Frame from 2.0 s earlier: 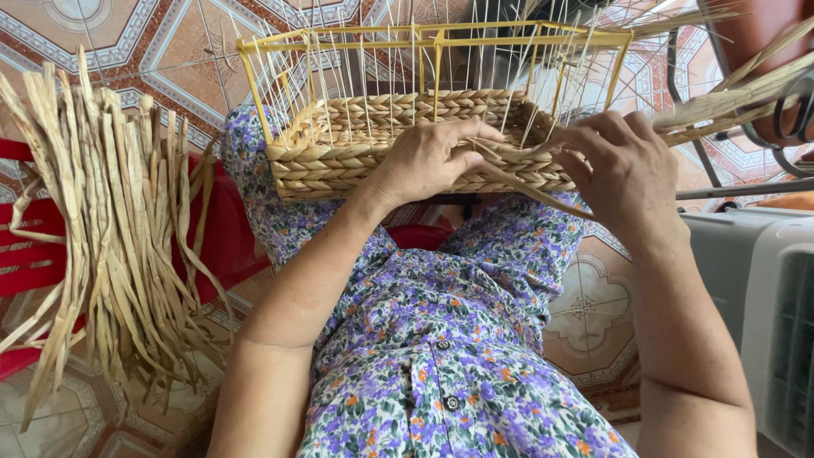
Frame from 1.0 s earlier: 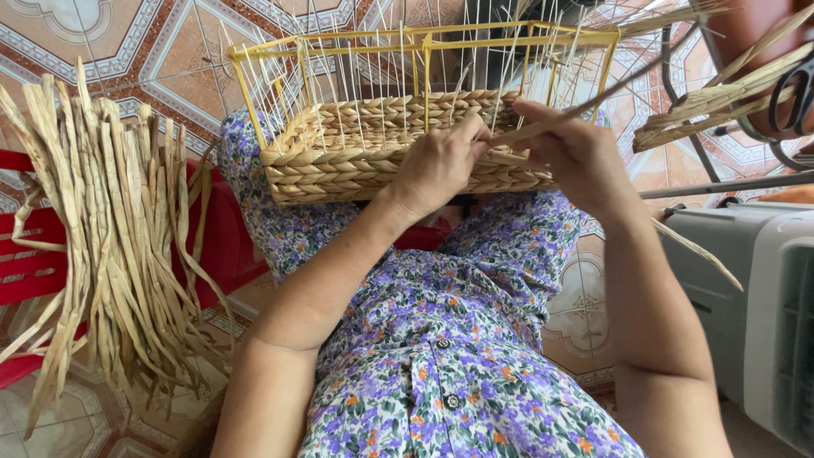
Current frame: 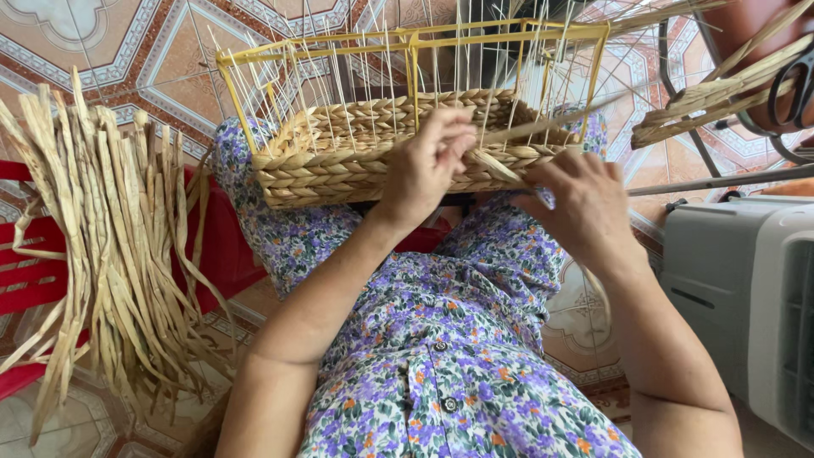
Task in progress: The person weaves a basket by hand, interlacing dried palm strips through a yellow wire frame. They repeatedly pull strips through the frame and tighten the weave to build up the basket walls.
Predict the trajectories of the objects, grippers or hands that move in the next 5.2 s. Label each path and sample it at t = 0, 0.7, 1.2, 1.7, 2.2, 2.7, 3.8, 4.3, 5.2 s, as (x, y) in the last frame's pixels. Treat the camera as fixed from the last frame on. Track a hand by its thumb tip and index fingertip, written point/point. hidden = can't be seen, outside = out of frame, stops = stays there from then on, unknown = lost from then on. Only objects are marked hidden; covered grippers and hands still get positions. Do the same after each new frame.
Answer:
short dried palm strip: (547, 123) (519, 177) (546, 194) (541, 190) (574, 89) (585, 113) (571, 137) (546, 158) (575, 163)
dried palm strip: (541, 193) (641, 107) (547, 150) (567, 154) (681, 173) (686, 275) hidden (612, 102) (563, 147)
left hand: (466, 126)/(464, 116) (487, 138)/(487, 138) (507, 140)/(512, 141) (476, 127)/(470, 128) (521, 137)/(510, 134) (512, 128)/(515, 130) (543, 141)/(534, 142) (528, 134)/(528, 140) (543, 156)/(553, 122)
right hand: (521, 204)/(536, 184) (530, 104)/(527, 112) (559, 152)/(567, 135) (583, 150)/(593, 146) (541, 145)/(541, 142) (525, 148)/(529, 144) (569, 141)/(573, 138) (553, 139)/(556, 139) (588, 174)/(589, 161)

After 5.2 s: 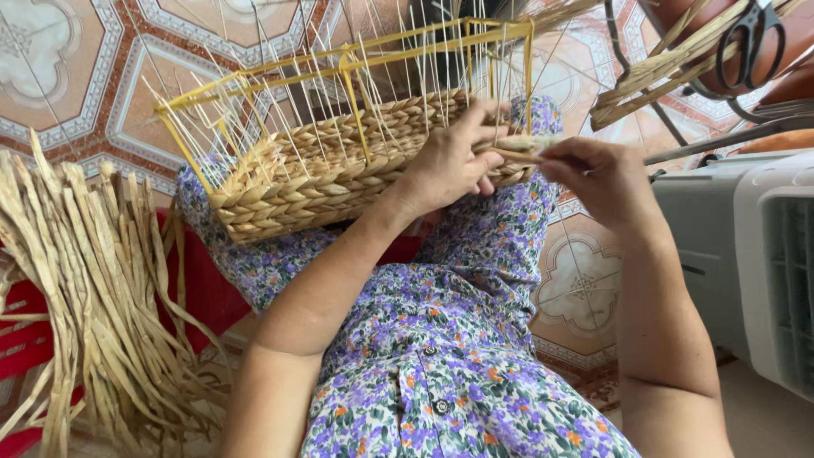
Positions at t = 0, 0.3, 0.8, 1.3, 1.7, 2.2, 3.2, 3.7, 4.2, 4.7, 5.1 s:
woven basket with yellow wire frame: (356, 140) (355, 145) (353, 139) (358, 139) (353, 143) (353, 143) (353, 143) (353, 143) (337, 138) stops
short dried palm strip: (528, 156) (537, 124) (525, 87) (535, 139) (526, 130) (526, 130) (526, 130) (526, 130) (513, 126) (506, 131) hidden
dried palm strip: (515, 142) (668, 196) (525, 177) (552, 185) stops
long dried palm strip: hidden hidden hidden hidden hidden hidden (94, 219) (478, 223) (699, 241) (633, 196) (637, 171)
left hand: (497, 154)/(501, 120) (503, 135)/(499, 133) (495, 129)/(492, 127) (511, 126)/(520, 126) (307, 168)/(320, 158) (123, 258)/(118, 254) (121, 253)/(131, 253) (465, 249)/(462, 220) (470, 153)/(471, 133) (497, 134)/(489, 130) (493, 158)/(485, 156)
right hand: (542, 166)/(542, 153) (526, 140)/(518, 126) (526, 124)/(528, 123) (545, 137)/(554, 131) (597, 116)/(600, 104) (608, 141)/(594, 137) (465, 171)/(461, 157) (602, 162)/(574, 147) (734, 164)/(730, 159) (524, 135)/(524, 126) (509, 138)/(505, 119)

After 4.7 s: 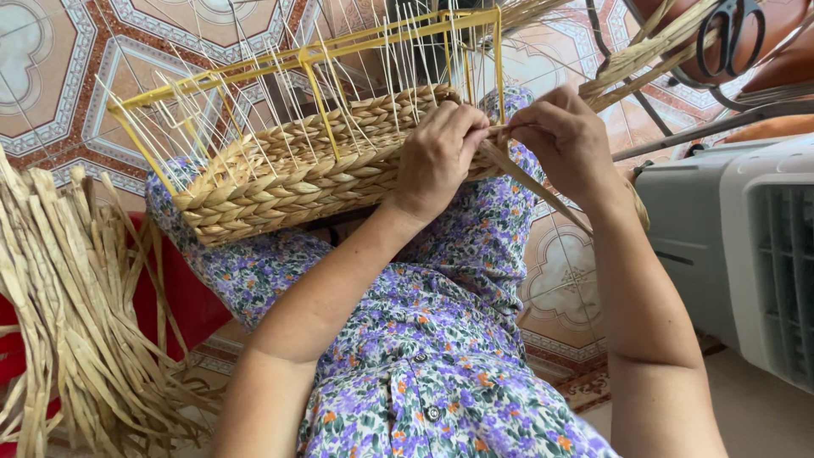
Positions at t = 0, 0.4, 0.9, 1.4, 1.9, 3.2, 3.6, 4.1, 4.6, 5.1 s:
woven basket with yellow wire frame: (324, 137) (325, 132) (324, 134) (331, 136) (327, 130) (326, 132) (322, 130) (385, 87) (367, 153) (351, 146)
dried palm strip: (541, 191) (541, 191) (521, 178) (510, 49) (483, 39) (531, 136) (496, 175) (440, 238) (365, 323) (346, 336)
long dried palm strip: (630, 193) (633, 169) (616, 143) (617, 149) (513, 129) (556, 134) (586, 115) (576, 39) (485, 300) (432, 345)
left hand: (490, 133)/(482, 128) (486, 157)/(478, 155) (483, 123)/(476, 114) (505, 133)/(494, 125) (490, 112)/(487, 105) (485, 119)/(491, 109) (505, 100)/(499, 85) outside/(358, 14) (252, 233)/(237, 204) (246, 233)/(248, 229)
right hand: (518, 132)/(517, 123) (503, 136)/(498, 116) (504, 160)/(518, 150) (496, 105)/(500, 96) (506, 92)/(495, 68) (538, 141)/(534, 119) (506, 101)/(500, 87) (576, 94)/(536, 70) (470, 207)/(485, 154) (347, 268)/(321, 228)

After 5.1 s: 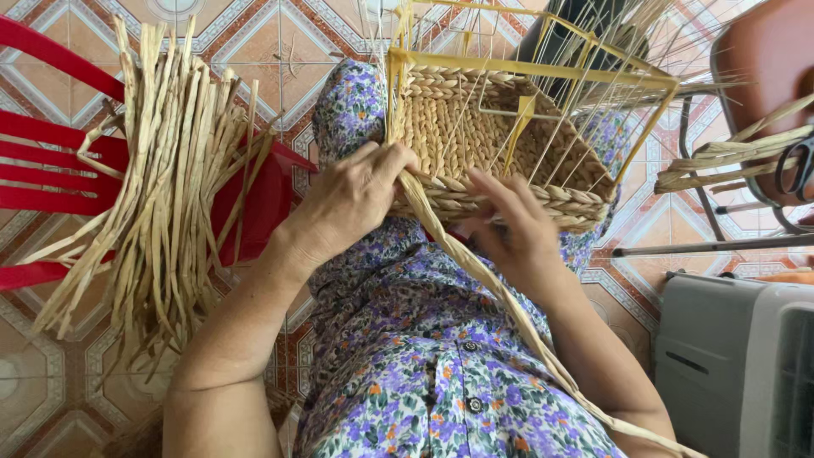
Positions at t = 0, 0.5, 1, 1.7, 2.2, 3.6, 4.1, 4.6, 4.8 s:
dried palm strip: (477, 267) (503, 298) (495, 304) (518, 207) (532, 146) (554, 205) hidden hidden hidden
long dried palm strip: (521, 318) (567, 251) (527, 194) (458, 201) (462, 222) (470, 225) (544, 202) (621, 207) (620, 117)
left hand: (401, 163)/(408, 158) (417, 170)/(416, 166) (426, 163)/(426, 159) (432, 184)/(441, 167) (425, 168)/(426, 165) (433, 179)/(411, 146) (467, 190)/(468, 180) (448, 176)/(445, 173) (469, 171)/(461, 172)
right hand: (467, 226)/(473, 180) (440, 184)/(444, 131) (425, 219)/(435, 211) (466, 249)/(461, 236) (454, 168)/(454, 156) (496, 223)/(508, 204) (540, 203)/(532, 186) (488, 176)/(485, 173) (473, 200)/(471, 197)

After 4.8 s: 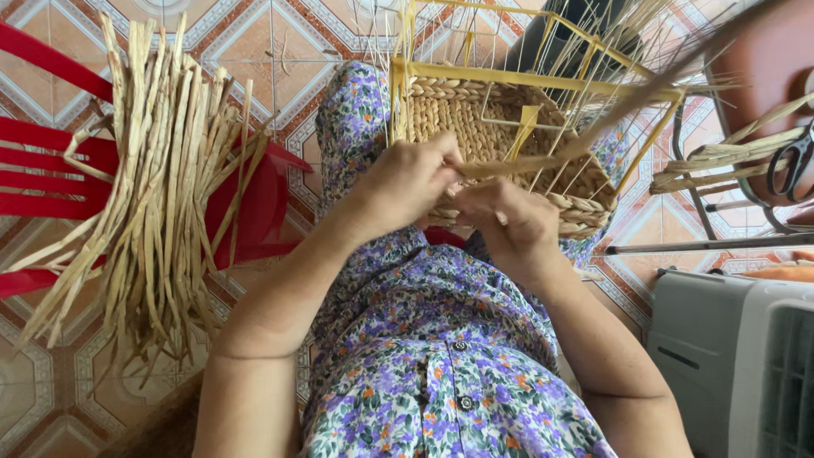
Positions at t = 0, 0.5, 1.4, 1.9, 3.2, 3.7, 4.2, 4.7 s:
woven basket with yellow wire frame: (511, 140) (514, 134) (508, 141) (509, 139) (499, 147) (510, 126) (506, 126) (493, 136)
dried palm strip: hidden (513, 236) (529, 144) (545, 180) hidden hidden hidden (544, 232)
long dried palm strip: (610, 114) (512, 196) (480, 208) (517, 268) hidden (655, 125) (542, 168) (462, 129)
left hand: (463, 171)/(454, 173) (462, 172)/(470, 171) (461, 181)/(455, 176) (491, 186)/(494, 179) (489, 191)/(497, 182) (523, 206)/(512, 198) (500, 174)/(498, 143) (498, 178)/(501, 172)
right hand: (466, 201)/(465, 197) (524, 208)/(530, 196) (494, 195)/(497, 165) (535, 202)/(552, 182) (513, 195)/(523, 200) (556, 160)/(563, 149) (539, 178)/(542, 158) (544, 158)/(546, 141)

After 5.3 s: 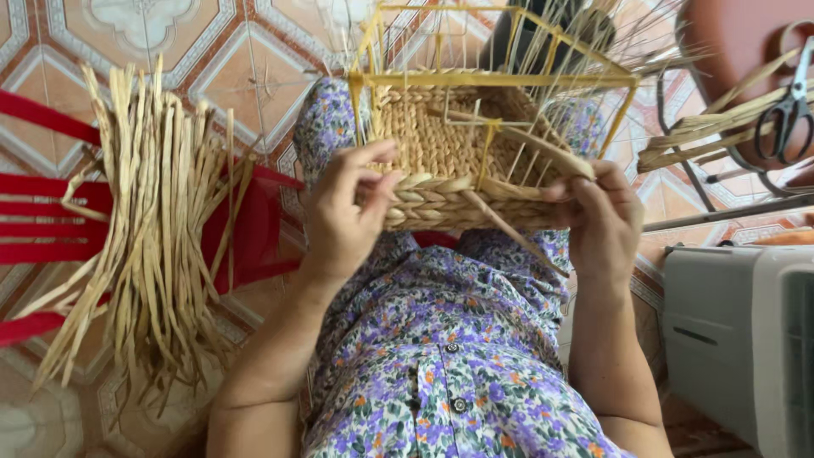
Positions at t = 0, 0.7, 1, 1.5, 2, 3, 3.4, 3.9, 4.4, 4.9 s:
woven basket with yellow wire frame: (481, 142) (481, 136) (467, 141) (470, 143) (463, 142) (465, 125) (465, 125) (465, 125) (465, 125) (470, 135)
dried palm strip: (515, 233) (515, 233) (515, 233) (546, 167) (512, 140) (544, 163) (544, 163) (544, 163) (544, 163) (558, 171)
long dried palm strip: (547, 149) (600, 207) (604, 196) (671, 237) (602, 261) (554, 225) stops
thin dried palm strip: hidden hidden hidden hidden hidden hidden (168, 202) (204, 154) (557, 231) (728, 307)
left hand: (405, 174)/(394, 143) (388, 230)/(374, 179) (394, 226)/(383, 179) (484, 181)/(493, 180) (490, 171)/(486, 170) (193, 169)/(190, 167) (183, 208)/(170, 208) (209, 169)/(214, 157) (479, 236)/(483, 212) (508, 180)/(503, 168)
right hand: (586, 174)/(580, 163) (651, 189)/(636, 185) (627, 216)/(593, 220) (538, 181)/(528, 154) (503, 198)/(506, 195) (628, 180)/(632, 178) (607, 187)/(617, 177) (575, 195)/(586, 166) (760, 243)/(754, 229) (637, 234)/(646, 220)

